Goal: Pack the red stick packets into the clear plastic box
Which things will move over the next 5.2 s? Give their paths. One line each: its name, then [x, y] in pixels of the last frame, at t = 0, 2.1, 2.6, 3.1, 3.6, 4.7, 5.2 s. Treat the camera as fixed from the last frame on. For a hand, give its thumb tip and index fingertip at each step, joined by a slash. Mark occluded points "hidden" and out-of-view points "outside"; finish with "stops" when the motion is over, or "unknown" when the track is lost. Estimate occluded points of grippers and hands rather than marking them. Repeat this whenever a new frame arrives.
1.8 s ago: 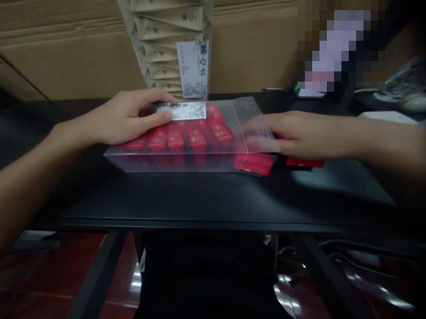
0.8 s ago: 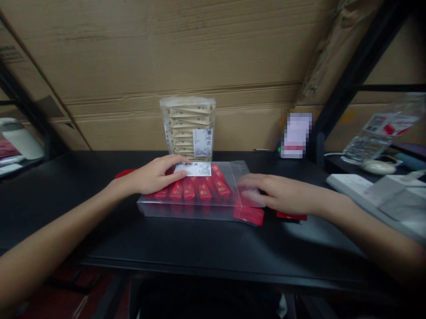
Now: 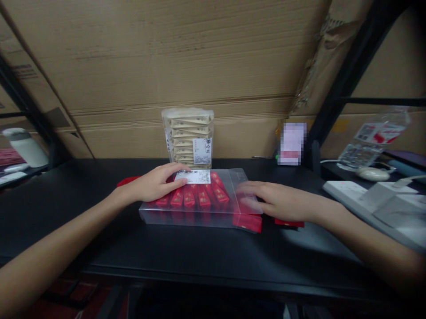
right hand: [243, 203]/[234, 199] [245, 203]/[237, 202] [245, 203]/[238, 204] [246, 203]/[240, 205] [247, 204]/[249, 206] unknown

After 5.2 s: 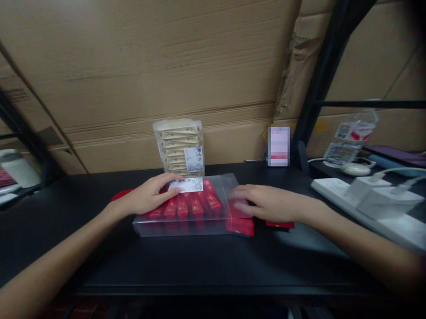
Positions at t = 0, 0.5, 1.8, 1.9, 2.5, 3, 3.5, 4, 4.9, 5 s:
red stick packet: [240, 220] [240, 220] [246, 194] [246, 192] [246, 174] [226, 180] [220, 187] [220, 192] [218, 196] [218, 196]
red stick packet: [280, 224] [280, 224] [280, 224] [280, 224] [280, 224] [280, 224] [280, 224] [280, 224] [255, 196] [253, 194]

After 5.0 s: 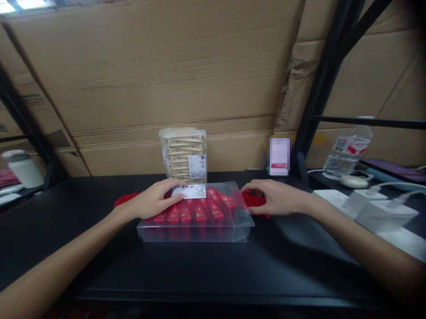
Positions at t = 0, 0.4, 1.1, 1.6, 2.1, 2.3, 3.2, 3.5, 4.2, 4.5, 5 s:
red stick packet: [255, 202] [250, 184] [250, 188] [249, 190] [244, 194] [245, 198] [234, 203] stops
right hand: [250, 210]/[242, 195] [248, 187]/[241, 184] [249, 194]/[244, 189] [253, 190]/[250, 184] [250, 189]/[243, 186] [249, 191]/[242, 187] [237, 202]/[228, 198] [234, 201]/[230, 195] [237, 202]/[242, 203] [241, 203]/[245, 199] [241, 205]/[243, 199]

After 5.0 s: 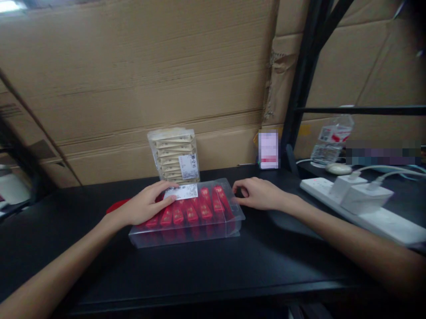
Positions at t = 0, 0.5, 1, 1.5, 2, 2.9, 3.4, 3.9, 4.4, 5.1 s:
red stick packet: [117, 206] [117, 206] [117, 206] [117, 206] [117, 206] [128, 194] [158, 191] stops
left hand: [175, 198]/[180, 188] [175, 197]/[179, 186] [175, 198]/[180, 188] [175, 198]/[181, 188] [158, 172]/[170, 181] [136, 198]/[135, 196] [167, 194]/[170, 183] [167, 198]/[170, 186] [157, 199]/[171, 187] [161, 196]/[171, 187]
right hand: [234, 201]/[236, 196] [236, 199]/[237, 191] [233, 206]/[232, 201] [232, 208]/[229, 206] [239, 173]/[236, 175] [231, 193]/[229, 196] [231, 194]/[228, 196] [230, 195]/[228, 198] stops

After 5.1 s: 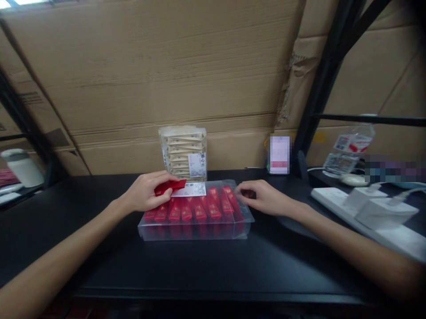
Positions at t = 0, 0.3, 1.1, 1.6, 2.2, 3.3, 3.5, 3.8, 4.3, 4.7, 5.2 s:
red stick packet: [170, 186] [171, 186] [173, 187] [177, 189] [176, 190] [175, 191] [174, 191] [174, 191] [176, 191] [181, 189] [183, 189]
left hand: [170, 191]/[179, 183] [172, 190]/[181, 183] [173, 191]/[180, 185] [177, 192]/[185, 187] [179, 195]/[185, 187] stops
right hand: [238, 198]/[238, 201] [238, 197]/[235, 199] [238, 193]/[234, 192] [239, 195]/[235, 194] [240, 205]/[234, 202] [243, 209]/[235, 205] [243, 209]/[235, 204] [243, 208]/[235, 205] [241, 210]/[235, 206] [243, 213]/[233, 205] [243, 215]/[234, 206]

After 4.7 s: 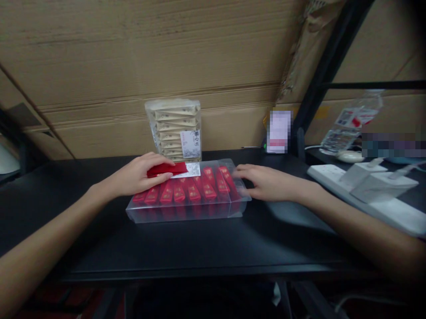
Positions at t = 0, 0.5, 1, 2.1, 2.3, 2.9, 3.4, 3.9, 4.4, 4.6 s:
right hand: [237, 193]/[227, 185] [237, 194]/[228, 186] [237, 192]/[228, 186] [237, 192]/[227, 186] [238, 192]/[228, 185] [239, 196]/[233, 187] [234, 180]/[232, 183] [234, 180]/[228, 181] [234, 203]/[218, 176] [233, 198]/[219, 176]

